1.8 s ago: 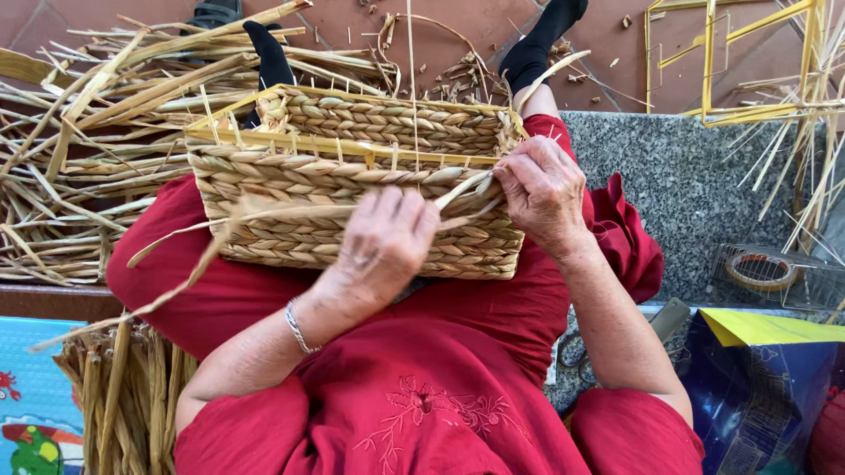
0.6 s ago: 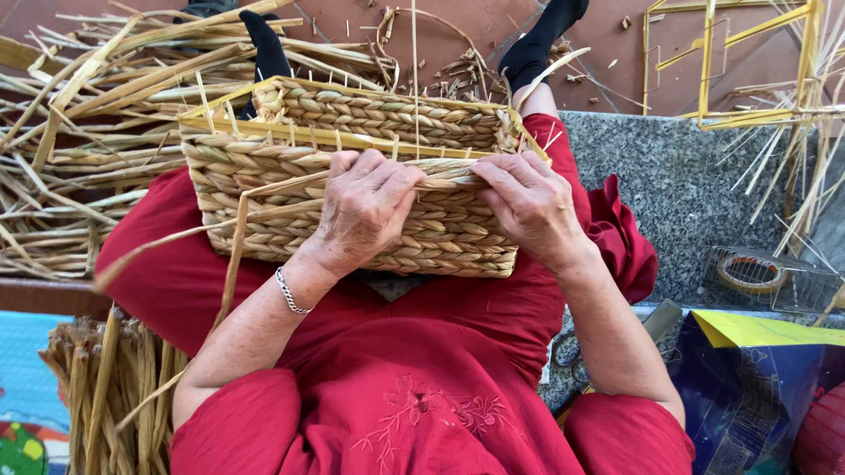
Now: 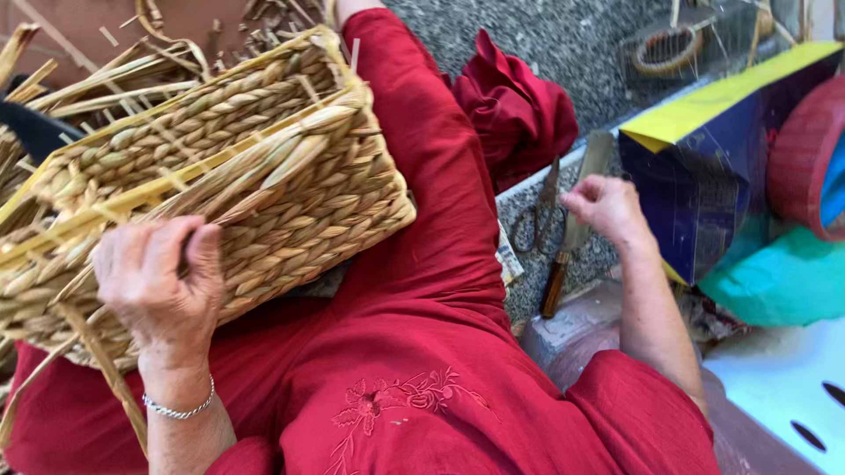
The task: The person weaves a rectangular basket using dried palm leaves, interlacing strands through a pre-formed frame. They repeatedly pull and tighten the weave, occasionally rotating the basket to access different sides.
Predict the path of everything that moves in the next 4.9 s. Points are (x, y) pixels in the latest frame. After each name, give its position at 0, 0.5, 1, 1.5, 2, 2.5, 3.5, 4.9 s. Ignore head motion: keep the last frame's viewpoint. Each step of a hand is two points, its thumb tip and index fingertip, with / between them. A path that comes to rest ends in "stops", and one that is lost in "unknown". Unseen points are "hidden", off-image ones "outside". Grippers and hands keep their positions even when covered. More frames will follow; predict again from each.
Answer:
rectangular woven basket: (211, 198) (208, 214) (195, 250) (170, 271) (180, 267) (186, 265) (197, 245) (199, 246)
dark metal scissors: (540, 211) (559, 217) (410, 234) (310, 262) (301, 275) (321, 256) (483, 327) (483, 327)
left hand: (213, 232)/(193, 232) (232, 214)/(207, 196) (231, 236)/(198, 228) (223, 259)/(201, 271) (230, 260)/(211, 269) (233, 260)/(215, 267) (260, 236)/(258, 210) (302, 186)/(300, 150)
right hand: (565, 196)/(577, 195) (550, 249)/(565, 234) (456, 293)/(416, 205) (344, 302)/(332, 223) (337, 311)/(317, 231) (350, 265)/(329, 233) (449, 205)/(439, 192) (315, 163)/(292, 154)

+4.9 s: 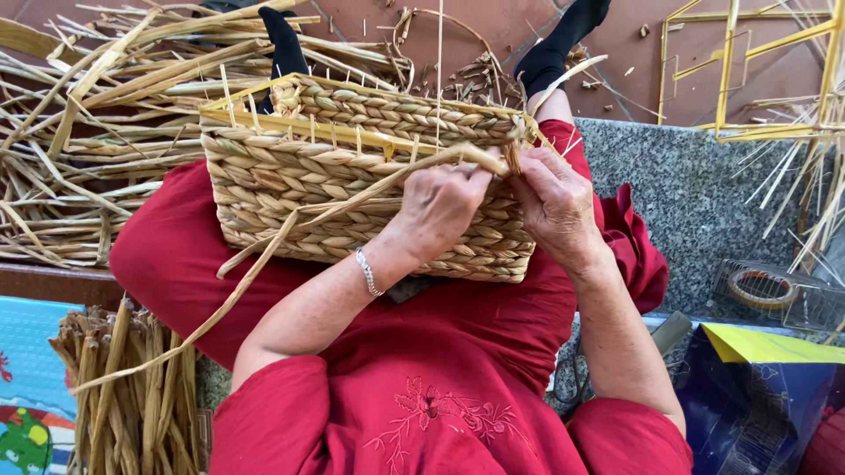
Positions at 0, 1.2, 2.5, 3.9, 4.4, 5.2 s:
left hand: (473, 182)/(490, 155) (441, 198)/(446, 186) (431, 205)/(438, 178) (433, 193)/(429, 186) (397, 217)/(390, 189) (452, 128)/(440, 120)
right hand: (511, 172)/(507, 157) (496, 165)/(503, 166) (492, 172)/(498, 163) (472, 162)/(477, 161) (469, 148)/(456, 146) (473, 169)/(468, 155)

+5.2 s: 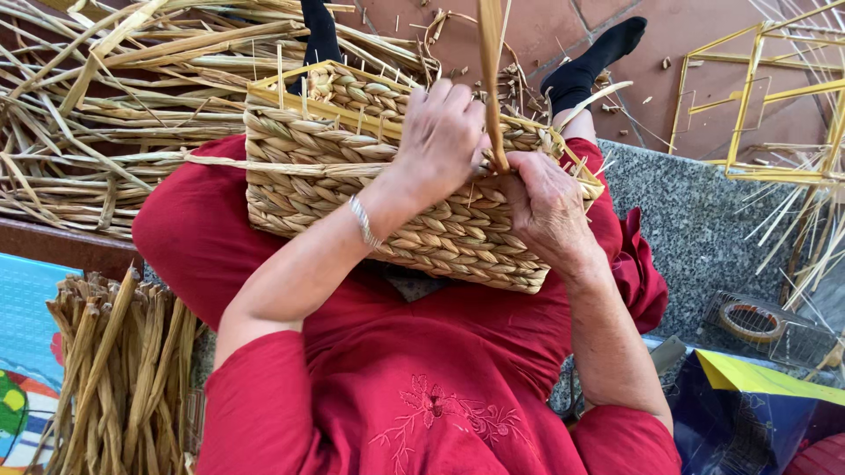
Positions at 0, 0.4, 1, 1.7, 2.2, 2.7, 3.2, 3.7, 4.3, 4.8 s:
rectangular woven basket: (412, 181) (421, 177) (425, 180) (431, 181) (410, 194) (410, 194) (405, 187) (384, 191) (403, 200) (408, 200)
long dried leaf strand: hidden hidden hidden hidden hidden (46, 438) (64, 406) (5, 336) (226, 200) (229, 190)
left hand: (487, 133)/(477, 124) (474, 158)/(473, 150) (471, 187)/(474, 183) (453, 168)/(451, 159) (404, 151)/(393, 145) (70, 304)/(69, 302) (138, 310)/(142, 305) (195, 207)/(187, 195) (470, 189)/(461, 181) (435, 207)/(448, 183)
right hand: (506, 176)/(504, 161) (513, 164)/(509, 157) (493, 158)/(494, 148) (498, 155)/(504, 155) (496, 158)/(502, 150) (493, 154)/(497, 150) (500, 157)/(501, 155) (480, 162)/(486, 160) (485, 206)/(488, 203) (490, 170)/(505, 155)

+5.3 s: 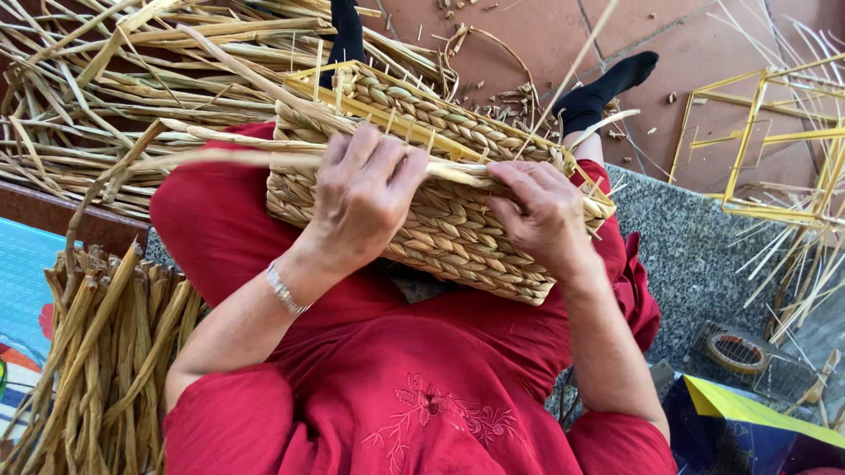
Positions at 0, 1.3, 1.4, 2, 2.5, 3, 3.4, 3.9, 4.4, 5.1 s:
long dried leaf strand: (244, 140) (249, 147) (261, 177) (261, 160) (255, 154) (279, 190) (283, 165) (369, 178) (362, 178) (352, 172)
left hand: (415, 168)/(419, 157) (419, 162)/(421, 146) (414, 177)/(415, 170) (384, 216)/(385, 203) (102, 76)/(95, 59) (454, 207)/(473, 173) (439, 221)/(468, 192) (465, 185)/(487, 191) (451, 129)/(448, 118) (466, 138)/(478, 135)
right hand: (496, 189)/(496, 168) (480, 164)/(488, 165) (482, 162)/(492, 163) (484, 169)/(476, 150) (478, 186)/(477, 170) (477, 202)/(485, 179) (475, 206)/(473, 179) (452, 227)/(473, 192) (480, 225)/(503, 220) (496, 205)/(496, 199)

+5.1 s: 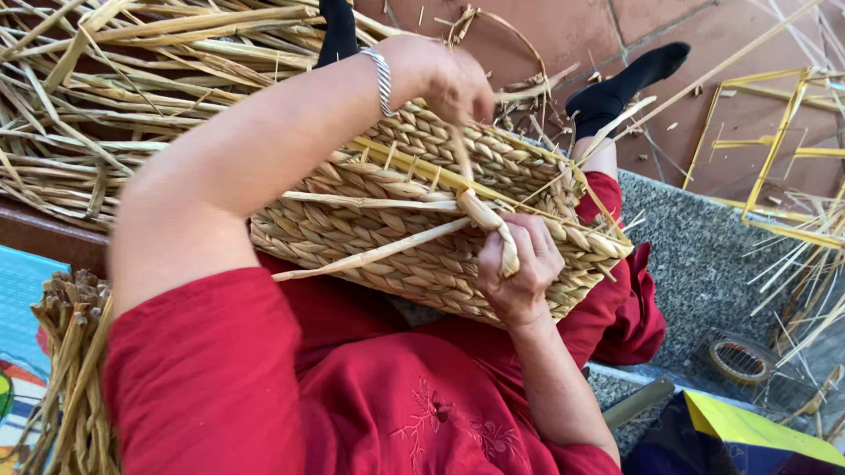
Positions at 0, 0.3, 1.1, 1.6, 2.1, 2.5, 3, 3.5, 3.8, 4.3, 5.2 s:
rectangular woven basket: (436, 205) (431, 206) (434, 205) (437, 212) (440, 208) (451, 215) (447, 204) (452, 206) (454, 206) (452, 206) (465, 209)
long dried leaf strand: (350, 201) (345, 206) (349, 201) (359, 194) (358, 179) (380, 170) (376, 160) (376, 160) (376, 160) hidden hidden
left hand: (468, 154)/(480, 149) (467, 198)/(468, 193) (450, 158)/(476, 156) (464, 169)/(460, 165) (440, 152)/(426, 142) (430, 139)/(423, 129) (405, 129)/(391, 125) (402, 139)/(401, 134) (395, 146)/(391, 142) (403, 161)/(405, 137) (447, 143)/(459, 133)
right hand: (499, 231)/(499, 225) (497, 234)/(499, 226) (486, 214)/(503, 219) (494, 218)/(519, 192) (508, 214)/(522, 176) (524, 205)/(536, 176) (624, 238)/(634, 232) (537, 197)/(537, 194) (532, 198)/(530, 179) (527, 197)/(531, 184) (522, 189)/(526, 173)

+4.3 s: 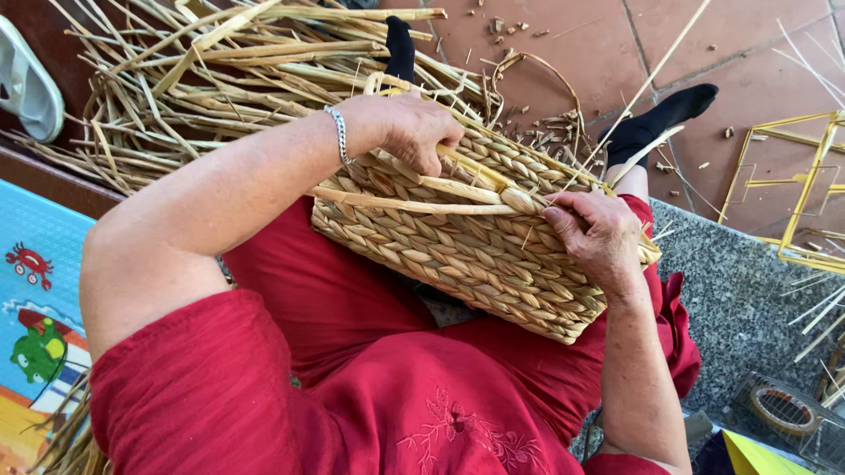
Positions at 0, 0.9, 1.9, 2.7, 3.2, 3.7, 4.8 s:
rectangular woven basket: (475, 218) (487, 220) (475, 215) (466, 196) (497, 183) (561, 188) (566, 207)
left hand: (431, 174)/(435, 153) (472, 157)/(484, 148) (456, 240)/(441, 231) (280, 127)/(246, 27) (402, 122)/(380, 69) (440, 147)/(435, 113) (500, 186)/(508, 177)
right hand: (548, 211)/(553, 200) (544, 204)/(548, 190) (542, 204)/(548, 193) (620, 249)/(649, 228) (611, 234)/(639, 210) (680, 211)/(732, 196) (612, 210)/(631, 180)

